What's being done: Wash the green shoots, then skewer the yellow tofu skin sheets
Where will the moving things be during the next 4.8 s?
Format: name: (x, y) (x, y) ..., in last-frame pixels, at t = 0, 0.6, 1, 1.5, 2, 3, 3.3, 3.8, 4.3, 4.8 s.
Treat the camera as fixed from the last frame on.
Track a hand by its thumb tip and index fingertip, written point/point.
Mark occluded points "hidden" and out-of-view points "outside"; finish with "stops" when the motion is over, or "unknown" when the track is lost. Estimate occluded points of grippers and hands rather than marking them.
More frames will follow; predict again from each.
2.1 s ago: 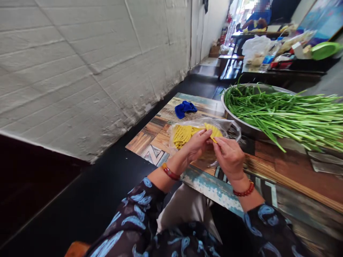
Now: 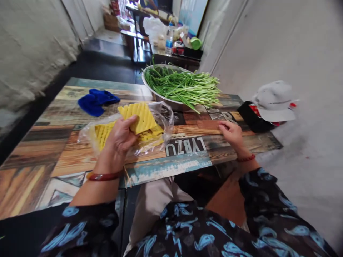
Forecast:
bundle of bamboo skewers: (198, 130) (198, 130) (198, 130) (198, 130) (198, 130) (198, 130) (198, 130) (207, 130) (207, 131) (200, 133)
right hand: (218, 125)/(215, 124) (195, 130)/(193, 132) (196, 133)/(193, 134) (195, 134)/(194, 134) (196, 134)/(194, 134) (194, 132)/(194, 134) (195, 132)/(195, 133) (194, 132)/(193, 133) (193, 133)/(190, 133) (191, 137)/(187, 136)

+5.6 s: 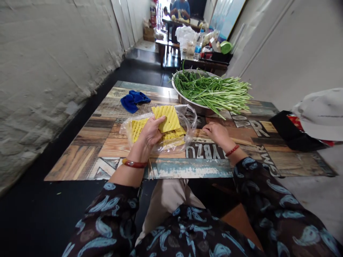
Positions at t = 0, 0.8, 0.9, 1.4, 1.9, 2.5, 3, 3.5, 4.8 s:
bundle of bamboo skewers: (217, 138) (216, 139) (217, 138) (218, 140) (218, 137) (218, 136) (221, 133) (221, 135) (245, 149)
right hand: (204, 129)/(204, 131) (200, 130)/(198, 131) (201, 130)/(199, 130) (200, 133)/(200, 134) (202, 135)/(201, 133) (198, 134)/(197, 137) (211, 132)/(206, 129) (226, 138)/(225, 135) (258, 144)/(250, 135)

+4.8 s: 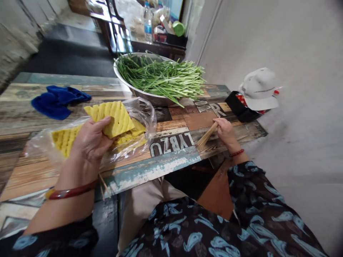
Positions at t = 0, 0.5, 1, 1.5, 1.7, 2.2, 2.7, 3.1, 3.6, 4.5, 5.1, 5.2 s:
yellow scored tofu skin sheet: (111, 119) (111, 117) (113, 119) (115, 120) (120, 124) (133, 129) (124, 133) stops
bundle of bamboo skewers: (209, 134) (200, 124) (204, 127) (189, 139) (182, 144) (180, 139) (187, 139) (188, 141) (180, 140) (187, 135) stops
single bamboo skewer: hidden hidden hidden hidden hidden hidden hidden hidden hidden (159, 143) (156, 132) (156, 132)
left hand: (115, 117)/(115, 110) (114, 118)/(115, 112) (115, 118)/(114, 107) (115, 119)/(115, 114) (115, 120)/(119, 118) (139, 133)/(139, 130) (164, 146)/(161, 148) (167, 145)/(163, 145) (148, 148)/(146, 149) (123, 154)/(123, 160) (109, 134)/(105, 145) (110, 133)/(105, 142)
right hand: (219, 127)/(211, 120) (206, 129)/(207, 130) (216, 143)/(217, 143) (211, 137)/(205, 130) (190, 145)/(184, 138) (171, 140)/(166, 137) (169, 144)/(167, 144) (169, 143)/(170, 145) (179, 137)/(177, 138) (171, 144)/(164, 137) (145, 122)/(142, 122) (147, 122)/(144, 122)

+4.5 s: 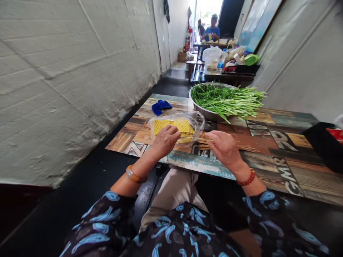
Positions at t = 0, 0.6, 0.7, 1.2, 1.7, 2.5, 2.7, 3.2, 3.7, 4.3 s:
yellow scored tofu skin sheet: (182, 126) (181, 127) (181, 127) (182, 126) (182, 125) (184, 120) (189, 119) (196, 118) (187, 112) (182, 114)
single bamboo skewer: (201, 138) (201, 132) (201, 132) (205, 135) (207, 136) (205, 132) (207, 127) (212, 122) (206, 123) (194, 140)
left hand: (179, 137)/(177, 140) (174, 126)/(170, 132) (175, 125)/(171, 130) (178, 126)/(175, 127) (183, 122)/(178, 122) (187, 117)/(184, 113) (191, 115)/(188, 110) (198, 116)/(199, 114) (189, 110)/(191, 106) (183, 114)/(183, 107)
right hand: (209, 143)/(206, 136) (197, 122)/(194, 123) (198, 123)/(196, 124) (199, 123)/(197, 124) (199, 123)/(197, 125) (201, 122)/(198, 124) (202, 121)/(198, 123) (204, 118)/(203, 121) (206, 117)/(200, 120) (191, 132)/(186, 130)

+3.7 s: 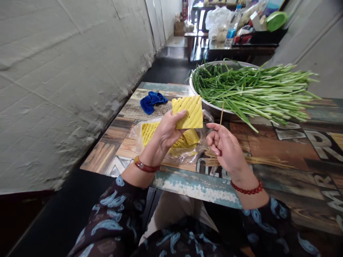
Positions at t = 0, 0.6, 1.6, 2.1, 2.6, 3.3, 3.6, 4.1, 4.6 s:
yellow scored tofu skin sheet: (188, 113) (178, 116) (179, 116) (179, 116) (179, 115) (178, 115) (179, 115) (181, 115) (183, 116)
single bamboo skewer: (219, 136) (200, 161) (201, 163) (203, 164) stops
left hand: (191, 113)/(194, 106) (181, 118)/(181, 106) (183, 120)/(182, 107) (184, 119)/(182, 107) (185, 120)/(182, 106) (185, 120)/(183, 106) (186, 119)/(182, 106) (187, 120)/(184, 106) (188, 124)/(186, 106)
right hand: (220, 126)/(208, 128) (195, 148)/(187, 142) (192, 149)/(185, 137) (192, 149)/(185, 138) (192, 149)/(185, 138) (193, 150)/(187, 138) (193, 149)/(186, 138) stops

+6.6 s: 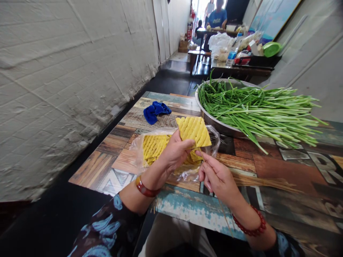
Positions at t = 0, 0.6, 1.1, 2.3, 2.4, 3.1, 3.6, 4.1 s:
left hand: (200, 142)/(197, 126) (200, 138)/(196, 122) (199, 137)/(194, 120) (203, 140)/(201, 124) (204, 141)/(202, 125) (202, 139)/(200, 124) (201, 138)/(199, 124) (204, 139)/(202, 124)
right hand: (202, 163)/(193, 154) (202, 163)/(195, 150) (202, 163)/(195, 149) (203, 159)/(198, 158) (203, 159)/(199, 159) (203, 159)/(197, 156) (203, 162)/(196, 153) (203, 159)/(197, 158)

